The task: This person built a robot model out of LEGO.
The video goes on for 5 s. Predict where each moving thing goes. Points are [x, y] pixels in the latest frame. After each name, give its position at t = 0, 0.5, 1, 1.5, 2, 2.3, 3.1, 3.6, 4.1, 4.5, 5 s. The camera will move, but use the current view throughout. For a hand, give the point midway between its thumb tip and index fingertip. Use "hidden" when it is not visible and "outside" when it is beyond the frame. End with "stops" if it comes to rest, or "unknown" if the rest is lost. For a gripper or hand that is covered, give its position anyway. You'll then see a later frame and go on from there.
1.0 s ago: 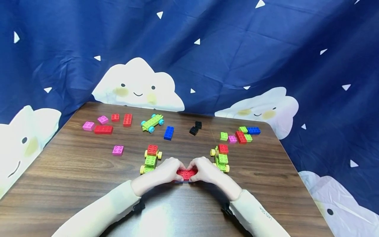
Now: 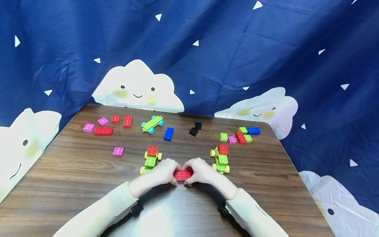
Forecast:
long red brick with blue brick underneath: [182, 176] [181, 176] [183, 170] [178, 155] [170, 144] [166, 141] [161, 145] [160, 146] stops
left hand: [183, 178] [182, 179] [184, 172] [180, 156] [170, 144] [166, 142] [161, 145] [161, 147] stops
right hand: [188, 177] [187, 178] [188, 171] [185, 157] [178, 146] [174, 144] [169, 147] stops

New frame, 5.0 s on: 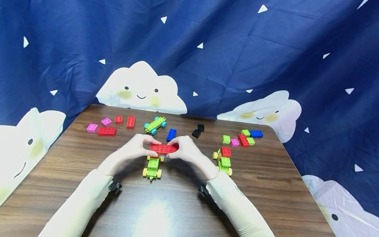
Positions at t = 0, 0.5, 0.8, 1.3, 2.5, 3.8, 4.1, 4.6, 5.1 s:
long red brick with blue brick underneath: [164, 149] [164, 150] [163, 150] [164, 150] [165, 150] [173, 150] stops
left hand: [165, 149] [165, 150] [165, 149] [165, 150] [165, 150] [176, 150] stops
right hand: [172, 151] [172, 151] [172, 151] [172, 151] [172, 152] [181, 153] [181, 153] [182, 151] [207, 140]

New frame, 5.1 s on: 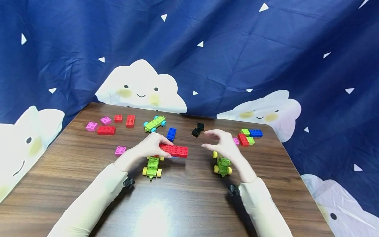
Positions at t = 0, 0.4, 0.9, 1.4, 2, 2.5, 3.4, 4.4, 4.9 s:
long red brick with blue brick underneath: [174, 151] [174, 151] [175, 151] [179, 150] [181, 148] [183, 147] stops
green yellow-wheeled car base with bricks: [153, 163] [153, 163] [155, 163] [159, 163] [162, 162] [165, 162] stops
green yellow-wheeled car base with bricks: [224, 163] [224, 163] [224, 162] [224, 162] [216, 161] [200, 162] [193, 163] stops
left hand: [177, 151] [177, 151] [178, 152] [182, 150] [184, 149] [186, 148] [189, 149] stops
right hand: [207, 139] [224, 141] [229, 147] [229, 152] [220, 151] [204, 151] [197, 153] [201, 147] [201, 148]

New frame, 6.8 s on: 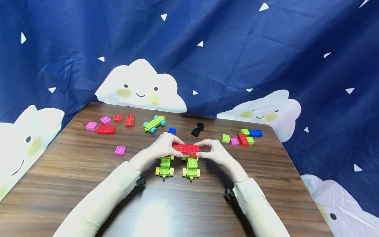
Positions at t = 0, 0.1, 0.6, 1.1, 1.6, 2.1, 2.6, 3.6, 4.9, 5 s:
right hand: [200, 149] [199, 149] [199, 149] [200, 150] [201, 150] [201, 150] [201, 150] [207, 131] [200, 131] [200, 131]

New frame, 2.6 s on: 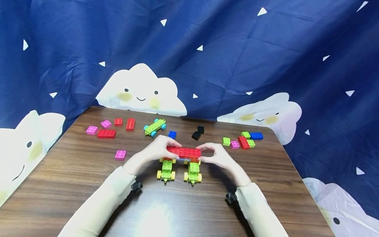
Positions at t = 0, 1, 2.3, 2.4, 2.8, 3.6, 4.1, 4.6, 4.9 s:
small black square brick: [196, 136] [196, 136] [196, 136] [196, 136] [195, 135] [195, 137] [195, 136] [192, 132] [187, 129]
left hand: [185, 152] [185, 152] [184, 152] [184, 152] [185, 151] [185, 152] [185, 151] [184, 148] [181, 139]
right hand: [202, 153] [207, 134] [200, 134] [200, 134] [199, 135] [200, 137] [200, 136] [197, 132] [193, 129]

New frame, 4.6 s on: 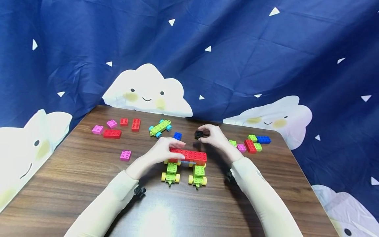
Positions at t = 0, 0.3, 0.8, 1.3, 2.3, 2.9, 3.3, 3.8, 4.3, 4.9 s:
small black square brick: [199, 134] [194, 132] [183, 136] [177, 143] [170, 145] [169, 147] stops
left hand: [189, 150] [186, 141] [184, 138] [181, 144] [175, 146] [174, 148] stops
right hand: [203, 134] [199, 131] [188, 136] [181, 144] [178, 147] [177, 150] stops

